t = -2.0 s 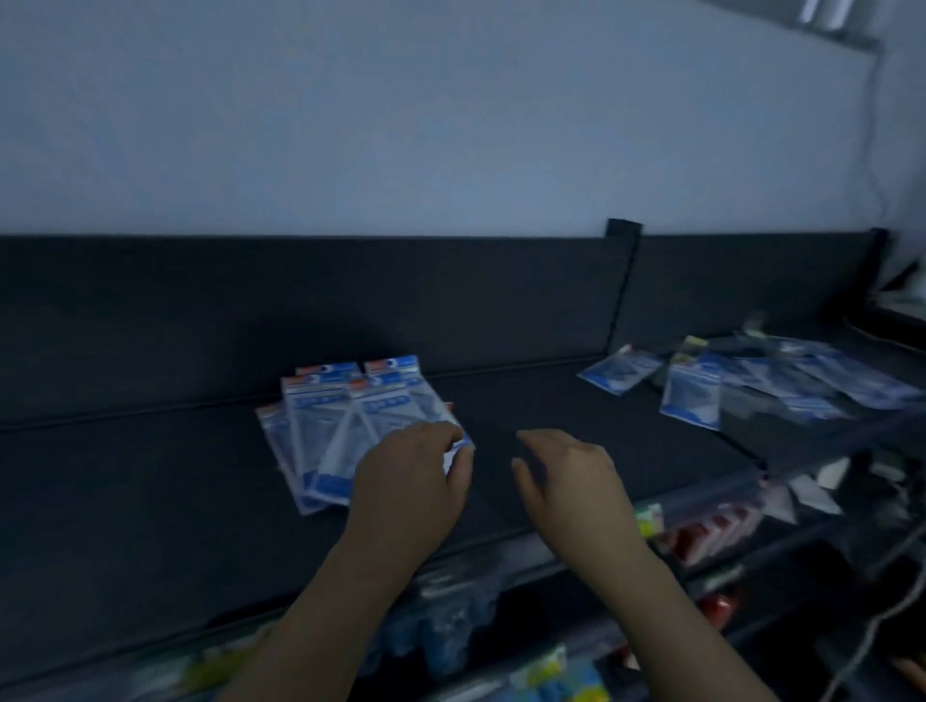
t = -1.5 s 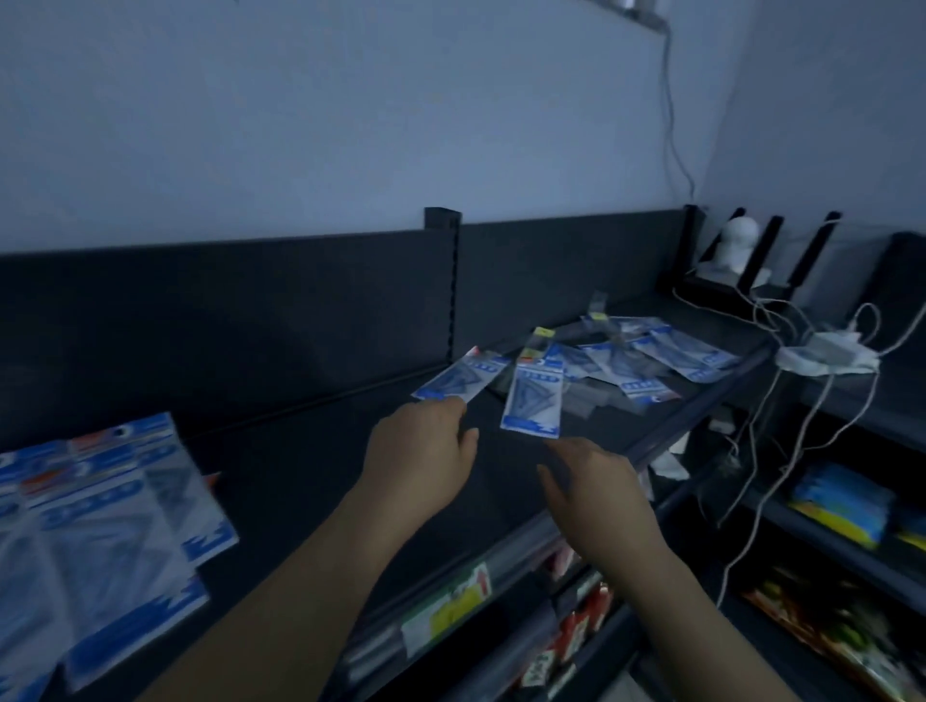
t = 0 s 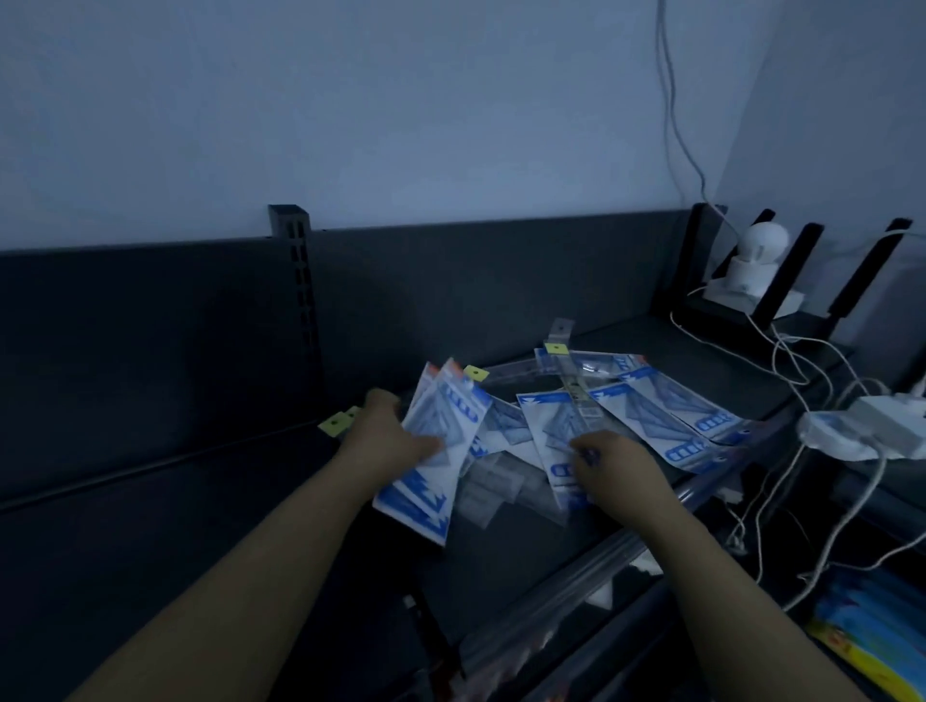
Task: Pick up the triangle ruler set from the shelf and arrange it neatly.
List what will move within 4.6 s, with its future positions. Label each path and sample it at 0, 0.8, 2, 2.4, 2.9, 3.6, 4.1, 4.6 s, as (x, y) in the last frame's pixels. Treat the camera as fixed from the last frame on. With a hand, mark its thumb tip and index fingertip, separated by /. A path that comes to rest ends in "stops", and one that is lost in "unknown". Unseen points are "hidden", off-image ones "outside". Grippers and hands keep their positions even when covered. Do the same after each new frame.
bunch of blue triangle ruler packs: (437, 452) (453, 406) (322, 447) outside outside outside outside outside
pair of blue triangle ruler packs: (557, 441) (538, 448) (430, 351) (3, 535) outside outside outside outside
small blue triangle ruler pack: hidden hidden hidden hidden hidden outside outside (16, 580)
left hand: (442, 437)/(405, 417) (464, 422)/(458, 402) (314, 453)/(301, 439) outside outside outside outside outside
right hand: (575, 459)/(569, 464) (529, 445)/(532, 426) (441, 325)/(440, 327) (54, 462)/(59, 459) outside outside outside (125, 544)/(157, 547)

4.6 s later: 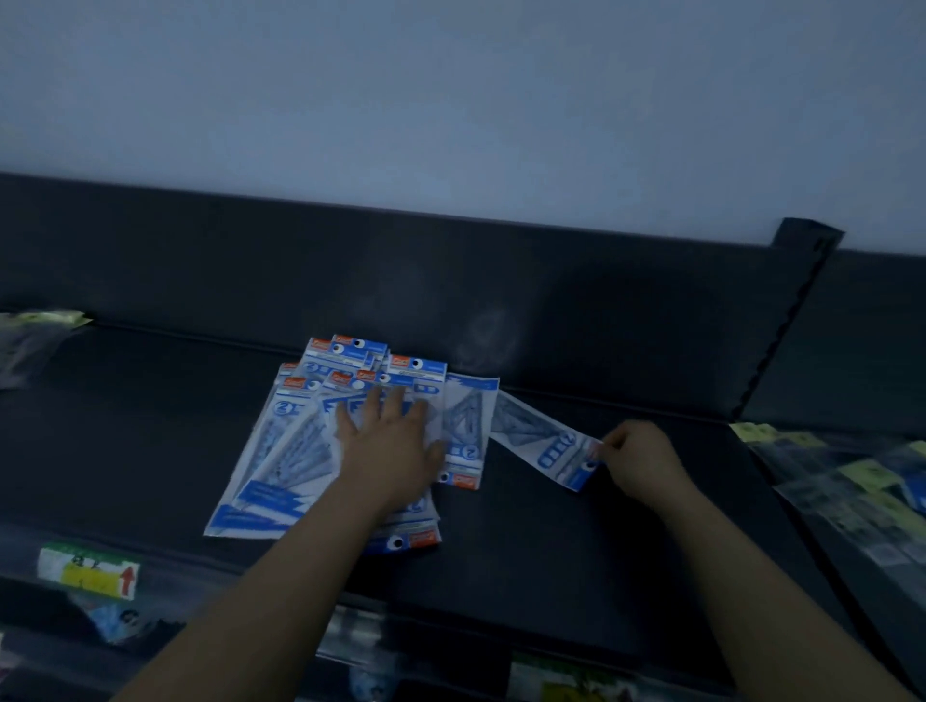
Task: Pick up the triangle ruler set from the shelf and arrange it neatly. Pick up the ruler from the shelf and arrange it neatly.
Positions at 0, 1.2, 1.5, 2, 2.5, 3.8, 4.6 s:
small blue triangle ruler pack: (544, 440) (480, 435) (464, 434) stops
bunch of clear rulers with yellow tabs: (846, 492) (846, 492) (846, 492) outside outside outside outside
left hand: (443, 433)/(426, 390) (548, 422)/(543, 397) (741, 464)/(727, 447) (908, 540)/(793, 461) (888, 547)/(860, 555) (837, 525)/(816, 522) outside/(917, 518)
right hand: (598, 450)/(609, 463) (588, 446)/(593, 415) (795, 504)/(794, 481) outside outside outside outside

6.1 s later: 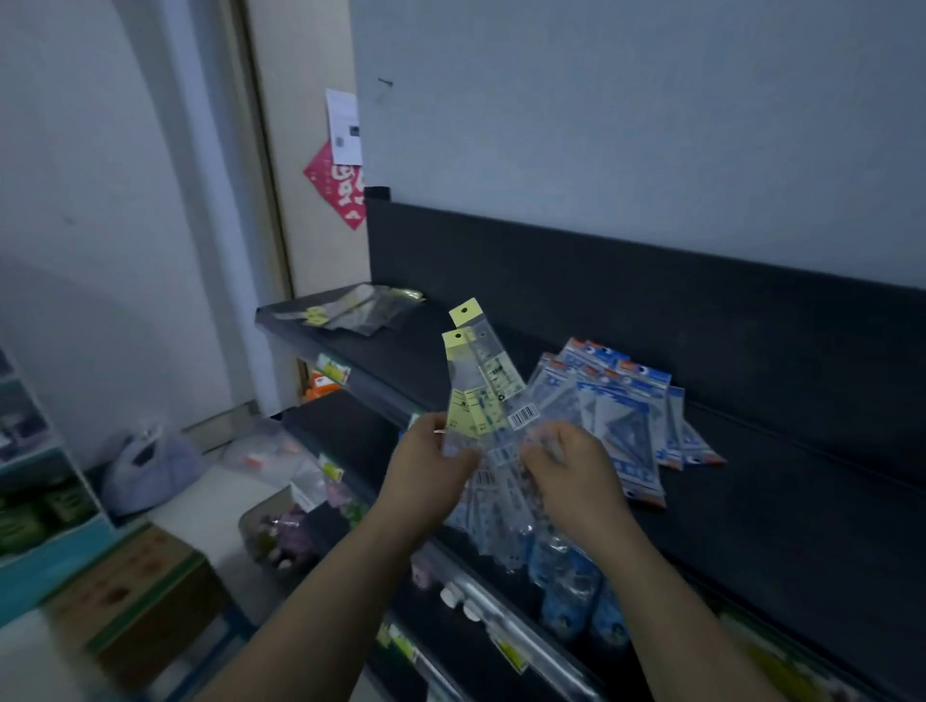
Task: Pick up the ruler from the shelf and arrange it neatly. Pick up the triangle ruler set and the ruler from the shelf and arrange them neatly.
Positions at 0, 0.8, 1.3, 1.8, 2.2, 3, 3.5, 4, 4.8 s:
bunch of clear rulers with yellow tabs: (486, 427) (396, 342) (384, 321) (391, 336) (395, 330) (395, 330) hidden hidden hidden
left hand: (479, 438)/(447, 406) (377, 327)/(369, 322) (344, 298)/(343, 293) (346, 302)/(342, 292) (387, 302)/(393, 294) (582, 374)/(596, 357) outside outside outside
right hand: (525, 439)/(532, 455) (407, 322)/(406, 327) (380, 299)/(382, 307) (375, 308)/(389, 309) (404, 308)/(421, 296) (609, 406)/(633, 397) outside outside outside

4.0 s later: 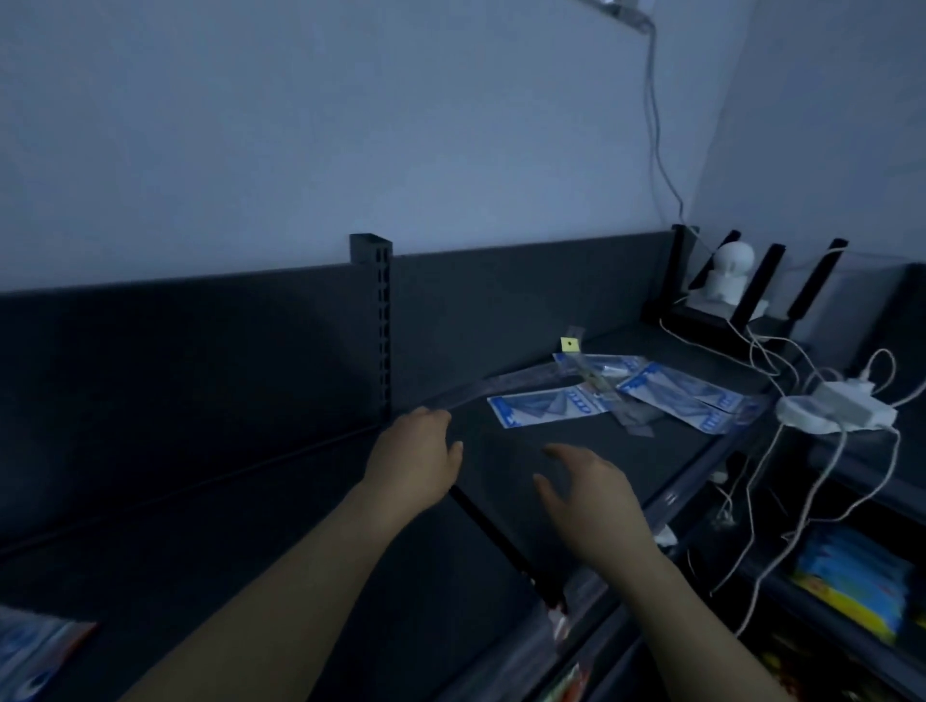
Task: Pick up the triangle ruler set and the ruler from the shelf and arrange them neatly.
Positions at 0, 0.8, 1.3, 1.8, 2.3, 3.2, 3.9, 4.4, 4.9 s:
bunch of rulers in clear sleeves: (485, 388) (500, 388) (484, 395) (533, 394) (508, 383) (514, 417) (524, 440) (400, 537) outside
clear ruler with yellow tab: (593, 378) (593, 378) (593, 378) (602, 378) (596, 376) (604, 353) (549, 394) (429, 467) outside
left hand: (463, 437)/(454, 433) (478, 410)/(467, 410) (499, 378)/(498, 383) (544, 400)/(512, 380) (523, 374)/(502, 374) (538, 401)/(521, 397) (528, 399)/(525, 398) (387, 504)/(408, 491) outside
right hand: (535, 472)/(541, 445) (556, 387)/(544, 381) (567, 399)/(541, 401) (604, 405)/(603, 409) (618, 395)/(620, 404) (616, 366)/(622, 378) (553, 409)/(547, 405) (423, 484)/(422, 477) outside

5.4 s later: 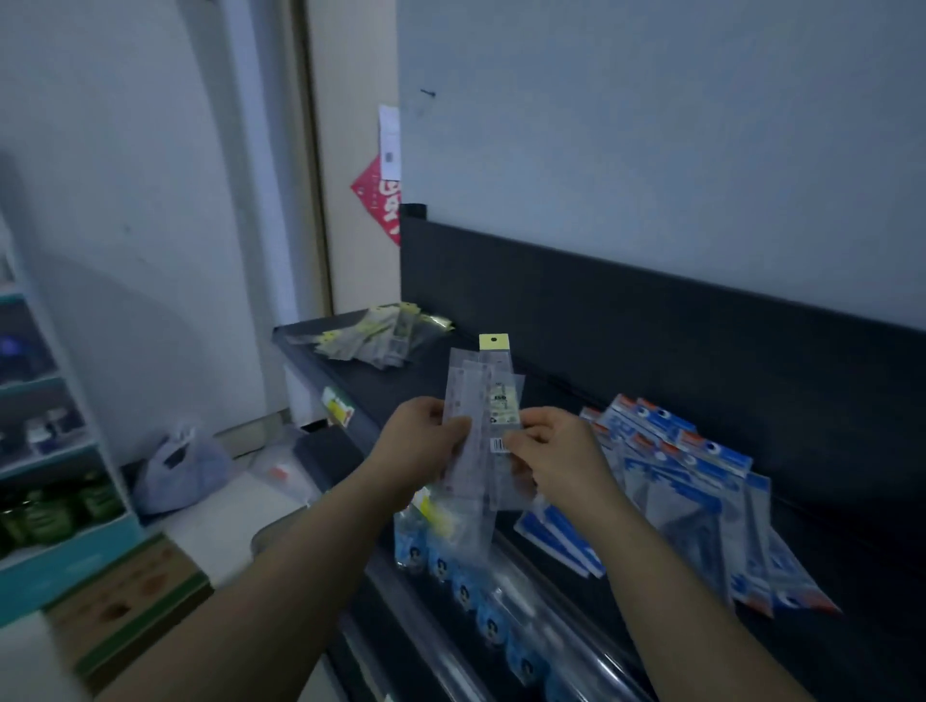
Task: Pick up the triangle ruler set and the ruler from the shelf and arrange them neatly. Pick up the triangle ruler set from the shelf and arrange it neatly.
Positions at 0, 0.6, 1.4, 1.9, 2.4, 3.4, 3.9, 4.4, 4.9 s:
bunch of rulers in clear sleeves: (469, 446) (367, 365) (365, 327) (357, 329) (350, 325) hidden hidden hidden hidden
clear ruler with yellow tab: (502, 415) (383, 336) (385, 319) (378, 321) (376, 321) hidden hidden hidden hidden
left hand: (465, 418)/(463, 437) (361, 339)/(359, 358) (367, 321)/(364, 313) (372, 315)/(379, 306) (425, 347)/(440, 339) outside unknown
right hand: (508, 433)/(504, 428) (401, 348)/(405, 337) (397, 333)/(404, 329) (395, 330)/(401, 335) (438, 357)/(457, 343) outside unknown

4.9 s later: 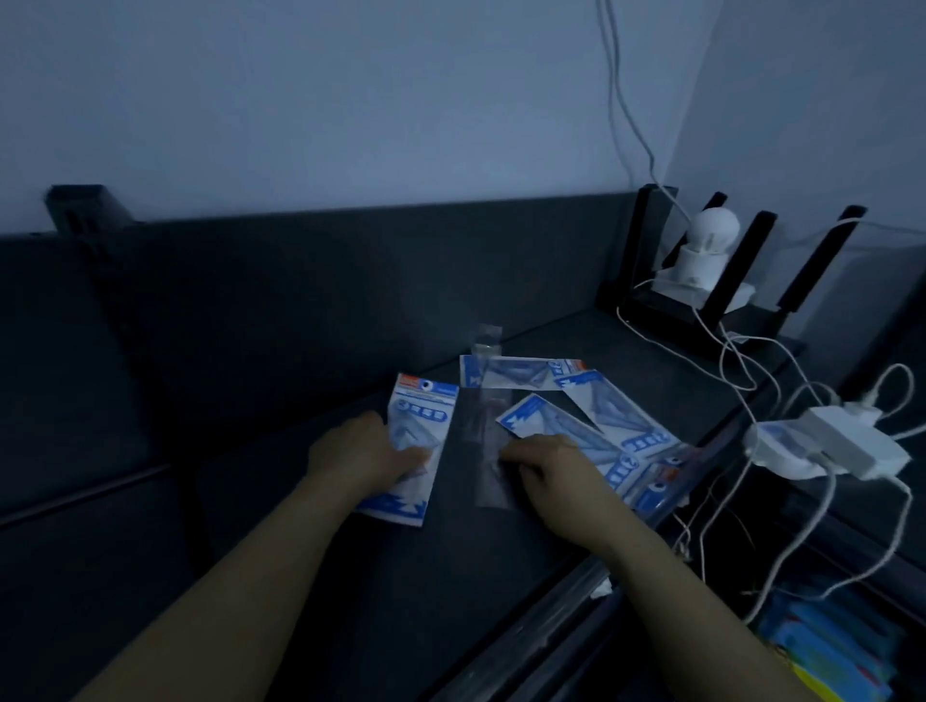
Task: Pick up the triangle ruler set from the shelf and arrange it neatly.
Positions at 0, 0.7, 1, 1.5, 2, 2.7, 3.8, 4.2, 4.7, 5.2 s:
blue triangle ruler pack: (411, 449) (411, 444) (420, 439) (411, 441) (367, 440) (516, 433) (480, 431) (503, 437) (482, 414) (466, 384)
two blue triangle ruler packs: (600, 437) (647, 422) (617, 427) (651, 422) (644, 417) (567, 454) (547, 469) (554, 483) (550, 456) (540, 434)
blue triangle ruler pack: (521, 372) (521, 372) (521, 372) (521, 372) (521, 372) (521, 372) (548, 382) (594, 432) (579, 450) (566, 448)
ruler in clear sleeve: (496, 463) (508, 468) (470, 472) (467, 465) (481, 459) (481, 459) (481, 459) hidden hidden hidden
left hand: (429, 452)/(390, 447) (451, 437)/(384, 435) (459, 476)/(380, 433) (406, 450)/(379, 445) (397, 456)/(357, 432) (521, 429)/(504, 423) (457, 408)/(452, 422) (538, 468)/(483, 431) (512, 453)/(494, 415) (500, 418)/(482, 384)
right hand: (530, 464)/(501, 466) (532, 452)/(520, 426) (501, 451)/(491, 410) (527, 449)/(511, 431) (583, 435)/(607, 419) (590, 457)/(562, 433) (601, 392)/(602, 403) (595, 448)/(601, 445) (573, 469)/(581, 415) (568, 468)/(571, 445)

